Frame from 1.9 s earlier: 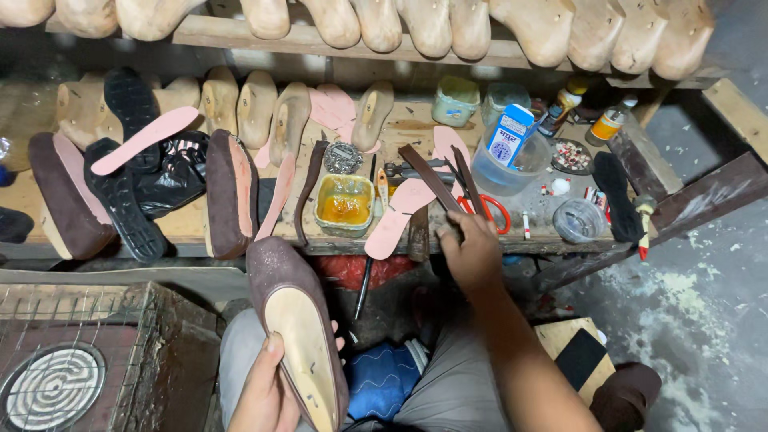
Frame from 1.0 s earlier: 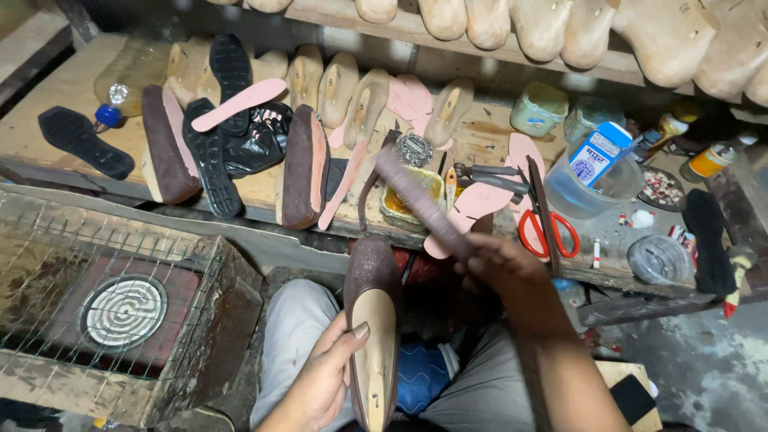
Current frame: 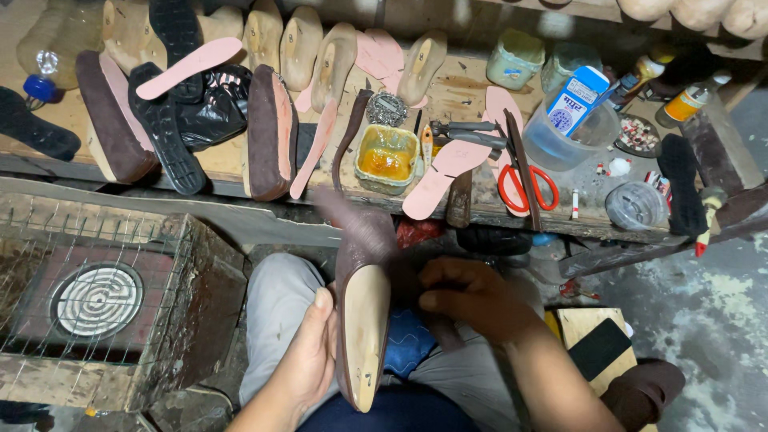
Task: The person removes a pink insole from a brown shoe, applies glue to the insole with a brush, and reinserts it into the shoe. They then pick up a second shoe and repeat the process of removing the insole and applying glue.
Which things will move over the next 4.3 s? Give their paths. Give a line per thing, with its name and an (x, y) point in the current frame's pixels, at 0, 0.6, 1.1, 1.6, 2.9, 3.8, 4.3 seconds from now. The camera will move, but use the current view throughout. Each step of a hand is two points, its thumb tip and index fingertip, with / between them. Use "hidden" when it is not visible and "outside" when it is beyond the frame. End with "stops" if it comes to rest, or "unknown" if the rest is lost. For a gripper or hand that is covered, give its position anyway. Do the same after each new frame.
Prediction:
brown shoe on a wooden last: (364, 310) (355, 318) (359, 319) (359, 317) (428, 301) (396, 287) (398, 286)
brown leather strap: (386, 258) (411, 301) (369, 327) (362, 323) (392, 305) (381, 300) (385, 270)
left hand: (324, 293)/(367, 284) (338, 311)/(357, 300) (320, 316)/(366, 314) (316, 314)/(360, 316) (390, 328)/(394, 219) (389, 321)/(380, 262) (391, 319)/(385, 265)
right hand: (422, 303)/(423, 293) (445, 285)/(432, 282) (424, 312)/(412, 300) (422, 319)/(419, 307) (439, 258)/(417, 247) (402, 269)/(391, 261) (405, 267)/(395, 264)

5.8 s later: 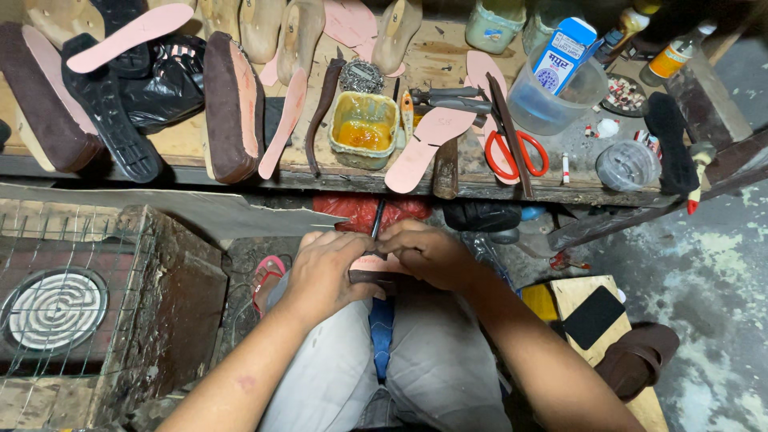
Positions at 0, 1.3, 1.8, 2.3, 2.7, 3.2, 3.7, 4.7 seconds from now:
brown shoe on a wooden last: (380, 266) (386, 263) (383, 267) (385, 270) (402, 270) (401, 270) (401, 271) (392, 263)
brown leather strap: (372, 277) (379, 253) (379, 257) (377, 268) (378, 269) (379, 268) (379, 269) (378, 262)
pink insole with dark markings: (426, 146) (426, 146) (426, 146) (426, 146) (426, 146) (456, 135) (482, 74) (482, 74)
wooden-handled hammer: (446, 166) (446, 166) (446, 166) (446, 166) (446, 166) (446, 166) (446, 166) (452, 242)
left hand: (379, 296)/(374, 248) (370, 281)/(369, 265) (373, 280)/(368, 265) (369, 283)/(373, 266) (371, 282)/(372, 262) (373, 280)/(374, 255) (372, 281)/(372, 256) (378, 298)/(373, 249)
right hand: (396, 257)/(381, 251) (391, 285)/(398, 260) (390, 277)/(393, 256) (377, 287)/(383, 256) (457, 178)/(471, 173) (462, 163)/(453, 143) (462, 146)/(484, 153) (441, 285)/(437, 262)

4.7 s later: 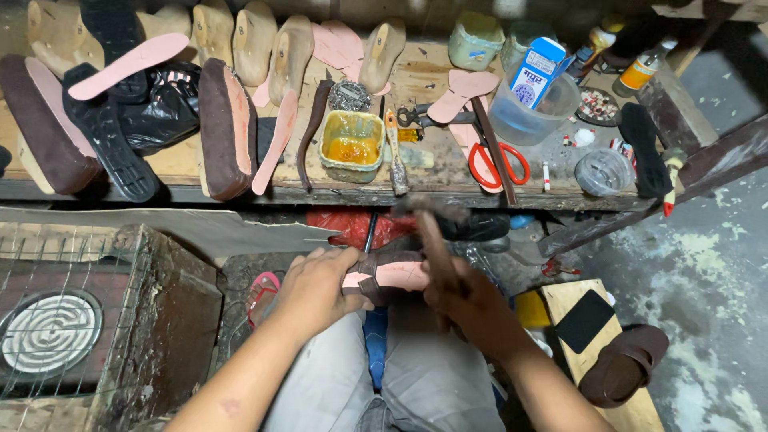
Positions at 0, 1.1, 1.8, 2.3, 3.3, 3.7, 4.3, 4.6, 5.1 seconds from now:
brown shoe on a wooden last: (382, 276) (387, 278) (385, 305) (324, 276) (308, 299) (297, 292) (305, 246) (296, 242) (304, 250)
brown leather strap: (368, 276) (372, 278) (372, 299) (323, 287) (307, 319) (297, 304) (303, 251) (295, 250) (302, 266)
wooden-handled hammer: (439, 254) (421, 294) (466, 150) (468, 160) stops
glue brush with orange-stained handle: (395, 151) (395, 151) (395, 151) (387, 138) (352, 117) (371, 104) (338, 168) (333, 224) (354, 231)
left hand: (369, 311)/(363, 263) (366, 304)/(364, 254) (379, 328)/(373, 285) (291, 257)/(336, 251) (262, 282)/(319, 275) (249, 275)/(308, 269) (272, 216)/(302, 201) (262, 212)/(293, 199) (272, 231)/(292, 203)
right hand: (430, 296)/(426, 274) (426, 326)/(425, 281) (460, 184)/(471, 152) (388, 179)/(406, 164) (361, 162)/(371, 145) (377, 144)/(380, 134) (346, 228)/(342, 213) (337, 255)/(329, 239) (341, 279)/(335, 266)

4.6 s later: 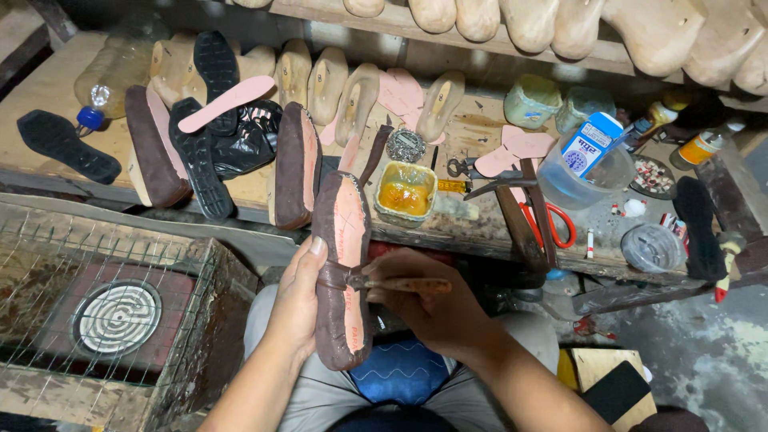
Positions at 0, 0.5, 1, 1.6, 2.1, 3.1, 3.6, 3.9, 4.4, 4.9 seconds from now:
brown shoe on a wooden last: (343, 270) (349, 279) (356, 299) (351, 311) (279, 271) (285, 290) stops
brown leather strap: (341, 277) (345, 293) (351, 323) (346, 341) (291, 300) (298, 322) stops
wooden-handled hammer: (515, 218) (515, 218) (515, 218) (515, 218) (515, 218) (517, 197) (514, 171) (514, 171) (524, 179) (524, 179)
glue brush with orange-stained handle: (402, 284) (417, 293) (417, 305) (433, 252) (450, 210) (439, 197) stops
left hand: (318, 239)/(345, 228) (325, 258)/(344, 232) (335, 286)/(356, 250) (329, 310)/(349, 263) (255, 274)/(267, 241) (230, 252)/(270, 242) (235, 257)/(278, 249) (238, 251)/(283, 245) (237, 252)/(282, 245) (233, 253)/(275, 247)
right hand: (381, 291)/(376, 275) (384, 315)/(380, 303) (395, 298)/(385, 276) (431, 259)/(422, 252) (443, 209)/(457, 190) (505, 208)/(517, 197) (499, 179)/(511, 162) (501, 184)/(512, 168) (413, 233)/(442, 192) (403, 218)/(415, 198)

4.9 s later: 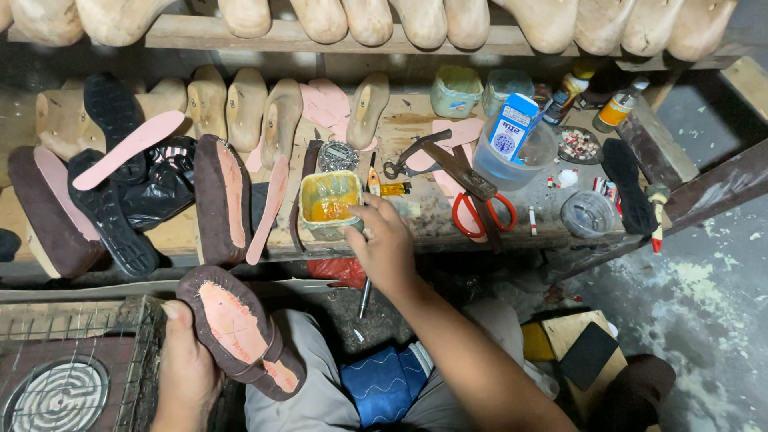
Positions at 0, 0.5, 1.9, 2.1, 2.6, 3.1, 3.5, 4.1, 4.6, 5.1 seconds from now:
brown shoe on a wooden last: (240, 332) (248, 334) (267, 324) (266, 323) (251, 307) (273, 312) (290, 318) (273, 324) (251, 308) (223, 309)
brown leather strap: (260, 362) (268, 364) (278, 354) (278, 352) (267, 339) (272, 344) (275, 348) (281, 355) (266, 337) (249, 332)
square tub of amber glue: (331, 203) (429, 115) (403, 109) stops
dark metal pincers: (404, 169) (404, 169) (399, 154) (400, 156) (347, 320) (315, 353) (342, 366) (319, 327) (383, 309) (350, 200)
left hand: (166, 305)/(218, 286) (179, 307)/(232, 292) (209, 286)/(257, 278) (207, 286)/(252, 275) (188, 265)/(234, 251) (235, 282)/(275, 262) (270, 297)/(295, 272) (248, 284)/(284, 276) (203, 258)/(238, 252) (124, 284)/(179, 264)
right hand: (345, 230)/(353, 209) (437, 130)/(448, 114) (396, 164)/(394, 137) (403, 149)/(402, 125) (330, 307)/(317, 309) (313, 352)/(290, 339) (334, 352)/(322, 358) (306, 351)/(314, 356) (368, 316)/(373, 317) (342, 211)/(358, 182)

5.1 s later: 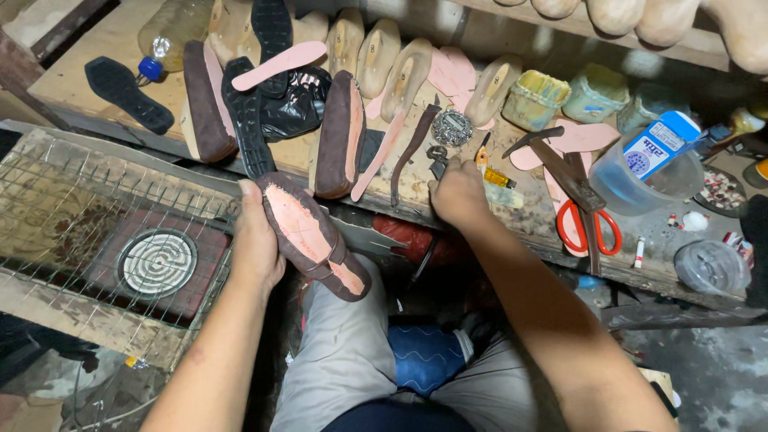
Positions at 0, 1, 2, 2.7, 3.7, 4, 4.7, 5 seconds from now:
brown shoe on a wooden last: (311, 235) (429, 282) (427, 302) (428, 303) (427, 316) (425, 315) (429, 304) (431, 294)
brown leather strap: (326, 264) (415, 280) (419, 300) (420, 304) (420, 315) (420, 314) (417, 304) (421, 295)
long pink insole: (379, 156) (379, 156) (407, 171) (399, 152) stops
long pink insole: (278, 65) (278, 65) (278, 65) (278, 65) (278, 65) (290, 54) (454, 261) (470, 248)
left hand: (244, 184)/(287, 183) (396, 252)/(384, 238) (360, 233)/(361, 224) (368, 186)/(370, 179) (253, 110)/(250, 102) (244, 89)/(245, 81) (368, 300)/(376, 274) (373, 315)/(373, 266)
right hand: (432, 183)/(456, 161) (492, 285)/(486, 269) (476, 289)/(470, 285) (474, 295)/(469, 286) (472, 308)/(468, 291) (475, 305)/(469, 290) (505, 276)/(486, 269) (516, 272)/(502, 262)

